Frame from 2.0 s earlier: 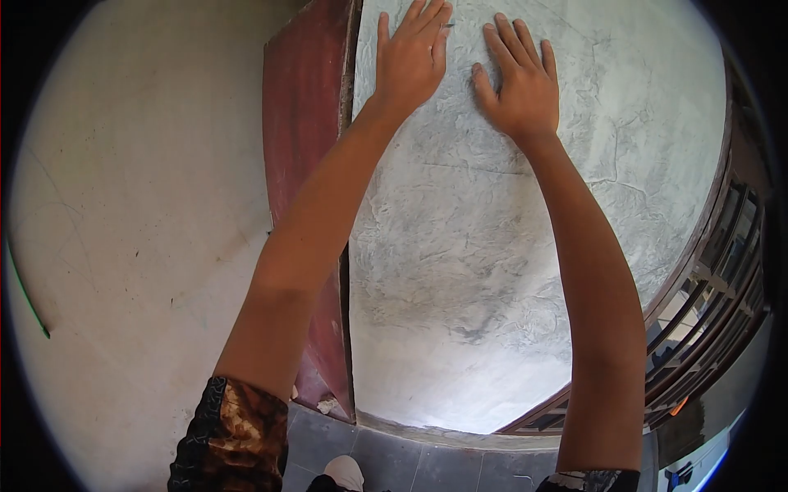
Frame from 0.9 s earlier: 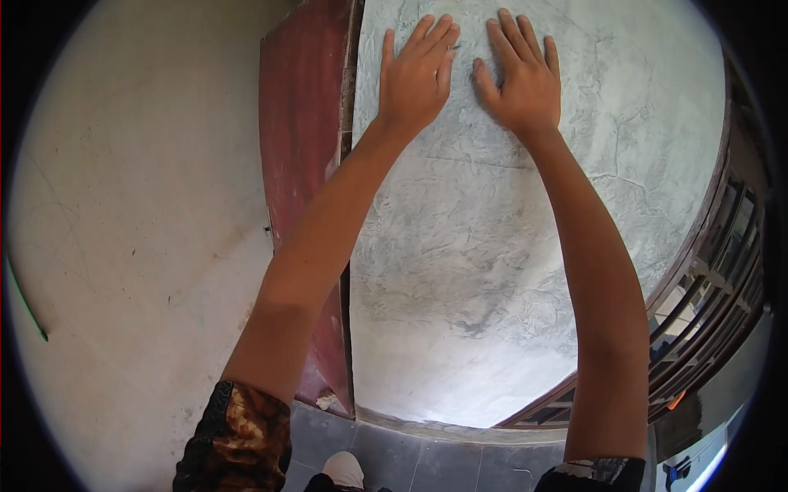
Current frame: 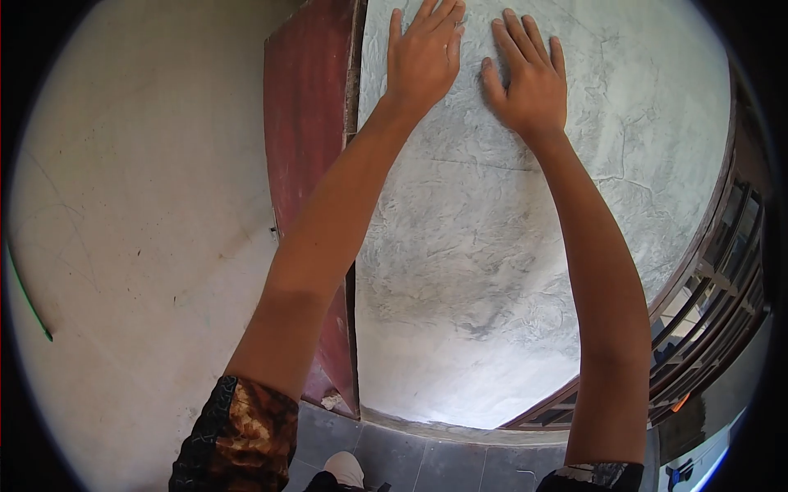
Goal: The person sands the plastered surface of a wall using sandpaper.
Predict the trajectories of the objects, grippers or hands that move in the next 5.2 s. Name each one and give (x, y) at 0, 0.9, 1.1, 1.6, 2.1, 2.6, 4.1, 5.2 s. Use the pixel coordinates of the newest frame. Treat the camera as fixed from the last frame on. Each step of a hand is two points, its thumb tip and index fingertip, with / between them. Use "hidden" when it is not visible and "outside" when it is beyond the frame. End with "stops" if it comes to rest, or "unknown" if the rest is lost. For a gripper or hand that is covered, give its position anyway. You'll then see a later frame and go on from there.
pale gray-green sandpaper piece: (445, 15) (437, 68) (442, 29) (442, 22) (445, 77) (434, 75) (432, 82) (443, 82)
left hand: (459, 34)/(463, 7) (447, 94)/(459, 64) (452, 50)/(463, 22) (455, 44)/(464, 17) (452, 105)/(465, 73) (447, 106)/(456, 76) (448, 116)/(453, 85) (457, 120)/(462, 88)

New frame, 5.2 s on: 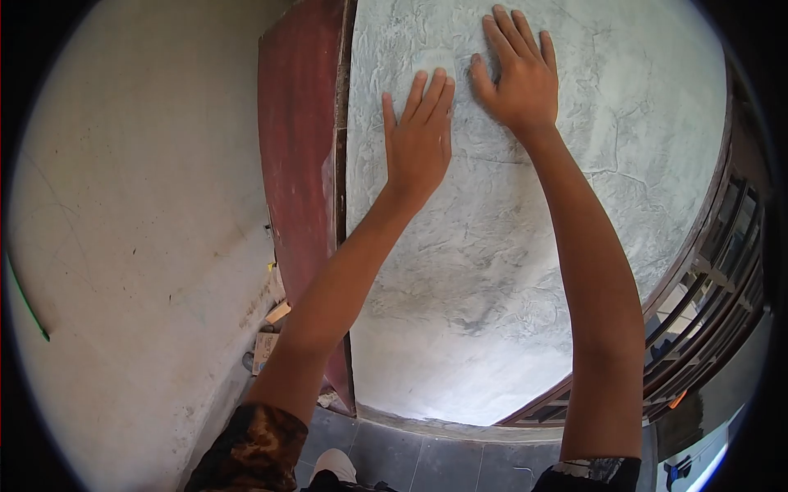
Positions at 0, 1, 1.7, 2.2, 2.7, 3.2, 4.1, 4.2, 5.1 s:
pale gray-green sandpaper piece: (432, 76) (441, 20) (433, 63) (438, 10) (428, 19) (428, 80) (430, 25) (435, 8) (429, 61)
left hand: (447, 113)/(452, 82) (453, 47)/(459, 18) (447, 84)/(454, 54) (451, 32)/(456, 5) (442, 47)/(450, 22) (445, 104)/(449, 77) (443, 45)/(450, 20) (448, 33)/(454, 6) (444, 90)/(453, 60)

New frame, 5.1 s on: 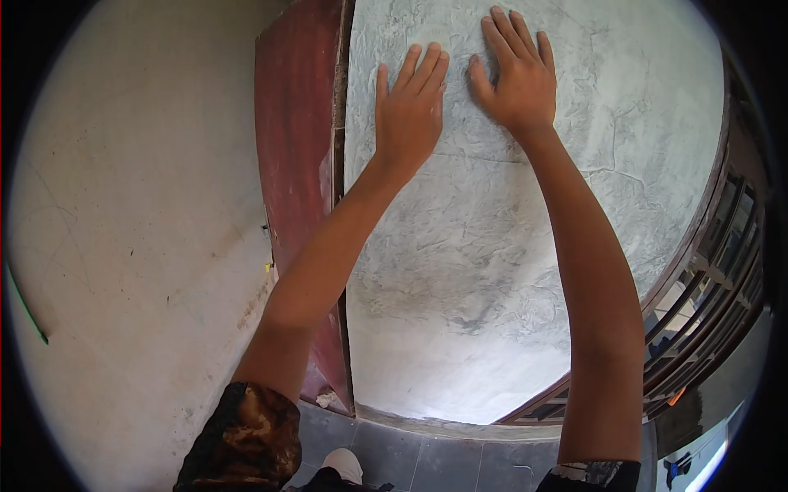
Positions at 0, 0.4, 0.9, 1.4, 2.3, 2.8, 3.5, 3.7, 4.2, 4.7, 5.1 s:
pale gray-green sandpaper piece: (427, 60) (425, 66) (429, 59) (436, 3) (434, 39) (428, 74) (431, 63) (438, 13) (436, 13) (427, 66) (428, 66)
left hand: (443, 90)/(451, 59) (440, 94)/(445, 64) (440, 84)/(447, 55) (450, 24)/outside (450, 66)/(454, 38) (437, 109)/(446, 78) (445, 90)/(449, 61) (451, 34)/(456, 4) (453, 33)/(456, 5) (435, 88)/(445, 59) (439, 85)/(450, 56)

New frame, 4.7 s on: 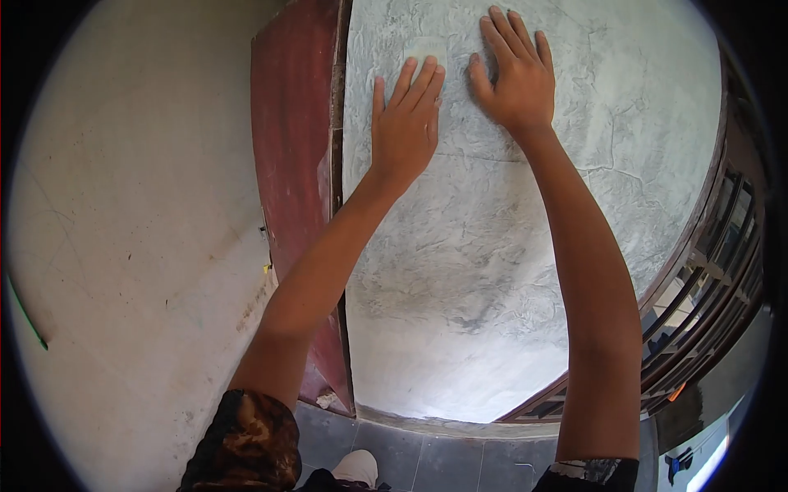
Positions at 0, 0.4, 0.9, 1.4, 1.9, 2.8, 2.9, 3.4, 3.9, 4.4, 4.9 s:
pale gray-green sandpaper piece: (425, 65) (426, 66) (430, 51) (432, 5) (432, 12) (422, 57) (426, 37) (431, 2) (426, 15) (426, 61) (433, 20)
left hand: (434, 88)/(443, 58) (437, 85)/(448, 55) (442, 78)/(450, 48) (446, 22)/outside (442, 30)/(448, 6) (435, 76)/(444, 49) (435, 66)/(445, 40) (446, 25)/(450, 1) (445, 35)/(446, 10) (439, 82)/(449, 56) (446, 43)/(453, 16)

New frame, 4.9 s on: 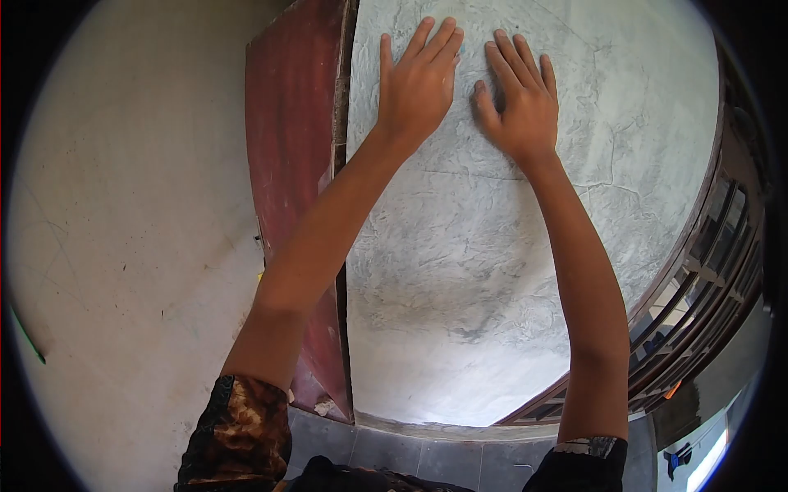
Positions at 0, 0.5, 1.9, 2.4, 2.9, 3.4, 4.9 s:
pale gray-green sandpaper piece: (441, 34) (440, 15) (430, 73) (444, 16) (437, 44) (431, 79) (429, 84)
left hand: (452, 59)/(461, 32) (452, 44)/(459, 17) (439, 101)/(450, 73) (450, 42)/(455, 15) (452, 65)/(461, 35) (442, 107)/(449, 80) (442, 112)/(449, 83)

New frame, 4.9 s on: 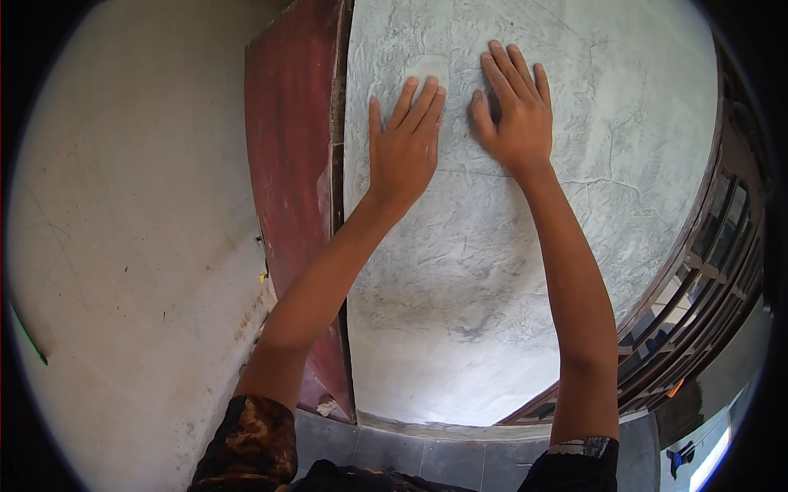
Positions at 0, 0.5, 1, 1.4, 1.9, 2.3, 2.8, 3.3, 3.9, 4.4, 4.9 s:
pale gray-green sandpaper piece: (425, 82) (434, 33) (436, 15) (439, 21) (432, 67) (430, 70) (430, 99) (474, 41) (454, 35) (451, 9) (447, 67)
left hand: (438, 110)/(445, 81) (449, 58)/(453, 31) (451, 38)/(455, 12) (452, 47)/(460, 19) (444, 97)/(453, 71) (443, 97)/(451, 69) (435, 135)/(447, 109) (419, 48)/(432, 12) (412, 47)/(421, 11) stops

